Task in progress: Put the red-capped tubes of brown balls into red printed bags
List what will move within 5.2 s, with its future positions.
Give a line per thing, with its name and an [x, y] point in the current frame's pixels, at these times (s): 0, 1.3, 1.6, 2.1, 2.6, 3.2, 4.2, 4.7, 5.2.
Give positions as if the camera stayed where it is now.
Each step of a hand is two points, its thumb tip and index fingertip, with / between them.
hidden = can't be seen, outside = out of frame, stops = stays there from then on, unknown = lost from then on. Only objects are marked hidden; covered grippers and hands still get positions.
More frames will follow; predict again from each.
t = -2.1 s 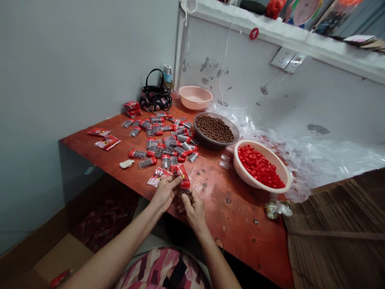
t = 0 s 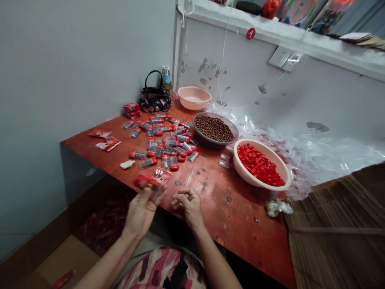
red printed bag: [162, 177] [163, 183] [164, 182] [147, 188] [144, 190] [159, 178] [171, 173] [174, 174] [171, 178]
red-capped tube of brown balls: [174, 163] [174, 163] [174, 163] [174, 163] [173, 159] [172, 188] [178, 188] [178, 184] [173, 185]
left hand: [148, 189]/[155, 186] [129, 163]/[130, 160] [159, 183]/[160, 181] [147, 190]/[148, 195] [148, 190]/[148, 194] [158, 176]/[159, 175] [175, 179]/[175, 180] [178, 182]/[178, 186] [175, 184]/[176, 188]
right hand: [178, 194]/[181, 194] [171, 180]/[173, 175] [169, 182]/[172, 176] [159, 181]/[163, 174] [176, 163]/[168, 161] [178, 190]/[174, 192] [179, 191]/[178, 191] [181, 190]/[179, 193] [181, 191]/[180, 188]

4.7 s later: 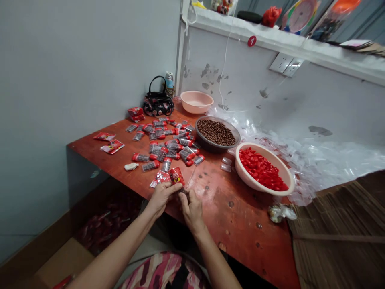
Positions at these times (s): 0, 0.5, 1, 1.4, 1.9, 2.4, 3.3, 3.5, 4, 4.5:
red printed bag: [177, 177] [174, 181] [103, 200] hidden hidden hidden hidden hidden hidden hidden
red-capped tube of brown balls: [180, 187] [176, 188] [106, 201] hidden hidden hidden hidden hidden hidden hidden
red printed bag: [159, 179] [159, 179] [159, 179] [163, 180] [170, 189] [154, 187] [166, 178] [171, 181] [175, 176] [176, 177]
red-capped tube of brown balls: [167, 164] [167, 164] [167, 164] [167, 164] [167, 164] [167, 162] [179, 192] stops
left hand: [181, 186]/[181, 189] [178, 188]/[179, 191] [148, 192]/[148, 182] [166, 191]/[169, 184] [171, 189]/[172, 190] [156, 187]/[156, 189] [166, 177]/[166, 176] [170, 178]/[170, 177] [179, 182]/[180, 184] [180, 183]/[181, 186]
right hand: [183, 194]/[182, 196] [183, 195]/[182, 191] [182, 190]/[181, 192] [179, 187]/[178, 186] [177, 184]/[178, 176] [165, 163]/[171, 160] [184, 190]/[185, 188] [185, 190]/[185, 188] [185, 190]/[186, 189] [185, 190]/[186, 192]

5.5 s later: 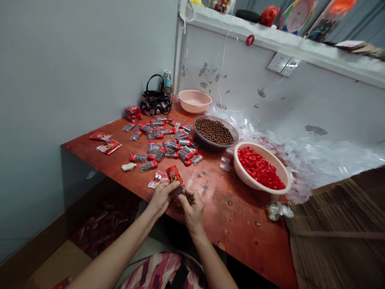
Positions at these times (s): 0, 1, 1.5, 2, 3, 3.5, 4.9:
red printed bag: [174, 177] [176, 180] [172, 186] hidden hidden hidden hidden
red-capped tube of brown balls: [178, 187] [178, 189] [173, 194] hidden hidden hidden hidden
red printed bag: [158, 180] [158, 180] [158, 180] [158, 180] [165, 185] [156, 188] [172, 186]
red-capped tube of brown balls: hidden hidden hidden hidden hidden [189, 154] [193, 200]
left hand: [179, 183]/[181, 184] [180, 188]/[181, 193] [177, 197]/[178, 201] [155, 190]/[154, 179] unknown
right hand: [183, 195]/[184, 191] [183, 196]/[183, 194] [177, 200]/[182, 198] [174, 195]/[175, 196] [168, 179]/[168, 171] [191, 160]/[190, 158] [195, 198]/[195, 192]

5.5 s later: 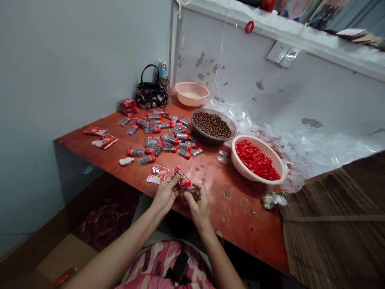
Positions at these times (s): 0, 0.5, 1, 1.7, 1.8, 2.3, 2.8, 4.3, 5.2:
red-capped tube of brown balls: [189, 191] [189, 191] [188, 188] [184, 185] [183, 185] [182, 185] [183, 185] hidden hidden
red printed bag: [158, 174] [158, 174] [158, 174] [158, 174] [158, 174] [158, 174] [158, 174] [160, 174] [165, 181]
left hand: [181, 177]/[180, 177] [188, 181]/[189, 183] [188, 184]/[188, 190] [183, 182]/[185, 186] [183, 183]/[184, 187] [182, 186]/[185, 190] [185, 188]/[186, 190] [160, 177]/[164, 172] [162, 184]/[163, 181]
right hand: [188, 194]/[191, 185] [192, 191]/[196, 187] [192, 189]/[196, 186] [189, 192]/[190, 187] [188, 193]/[189, 188] [188, 193]/[189, 190] [187, 196]/[188, 192] [171, 182]/[169, 182] [166, 178]/[168, 171]

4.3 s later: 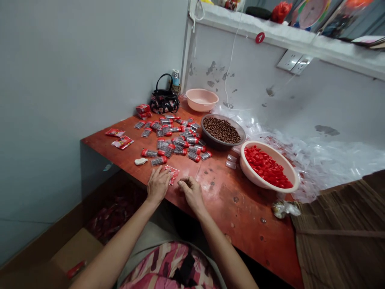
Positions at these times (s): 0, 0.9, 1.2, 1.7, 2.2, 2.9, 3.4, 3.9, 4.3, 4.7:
red printed bag: [171, 174] [176, 181] [174, 179] [168, 177] [176, 176] [183, 179] [184, 180] [186, 181] [191, 181] [194, 179]
red-capped tube of brown balls: [194, 157] [194, 157] [194, 157] [195, 173] [197, 168] [199, 177] [193, 194] [196, 194] stops
left hand: [171, 177]/[175, 173] [174, 184]/[175, 182] [174, 182]/[176, 182] [171, 179]/[171, 179] [175, 179]/[178, 179] [182, 179]/[182, 181] [180, 178]/[181, 177] [182, 178]/[183, 178] [187, 178]/[188, 179] [195, 184]/[195, 188]
right hand: [182, 183]/[180, 183] [178, 178]/[179, 172] [178, 166]/[176, 165] [196, 170]/[197, 166] [196, 174]/[192, 173] [197, 182]/[194, 183] [193, 197]/[190, 201] [196, 197]/[192, 200] stops

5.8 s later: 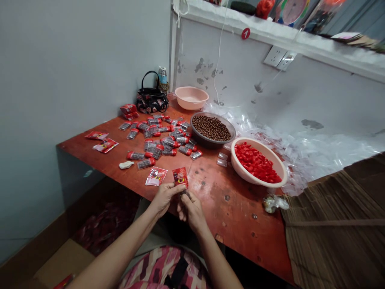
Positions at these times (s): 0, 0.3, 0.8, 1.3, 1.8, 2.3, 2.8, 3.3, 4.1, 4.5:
red printed bag: [180, 178] [182, 181] [175, 184] hidden hidden hidden hidden hidden hidden hidden
red printed bag: [156, 176] [156, 176] [156, 176] [156, 176] [159, 175] [163, 187] [157, 189] [165, 177] [171, 174] [173, 174]
red-capped tube of brown balls: [196, 155] [196, 155] [196, 155] [196, 155] [196, 155] [196, 155] [196, 154] [176, 188] [178, 188] [178, 184]
left hand: [185, 187]/[185, 194] [185, 190]/[185, 197] [179, 194]/[180, 200] [143, 195]/[145, 186] [159, 181]/[162, 175] [163, 187]/[164, 191] [158, 182]/[159, 185] [163, 175]/[162, 175] [175, 180]/[176, 186] [177, 183]/[177, 188]
right hand: [184, 194]/[181, 200] [184, 196]/[181, 200] [179, 198]/[184, 197] [174, 193]/[177, 196] [171, 184]/[173, 182] [171, 179]/[172, 175] [194, 155]/[198, 157] [176, 194]/[178, 191] [177, 193]/[179, 192] [177, 191]/[180, 189]

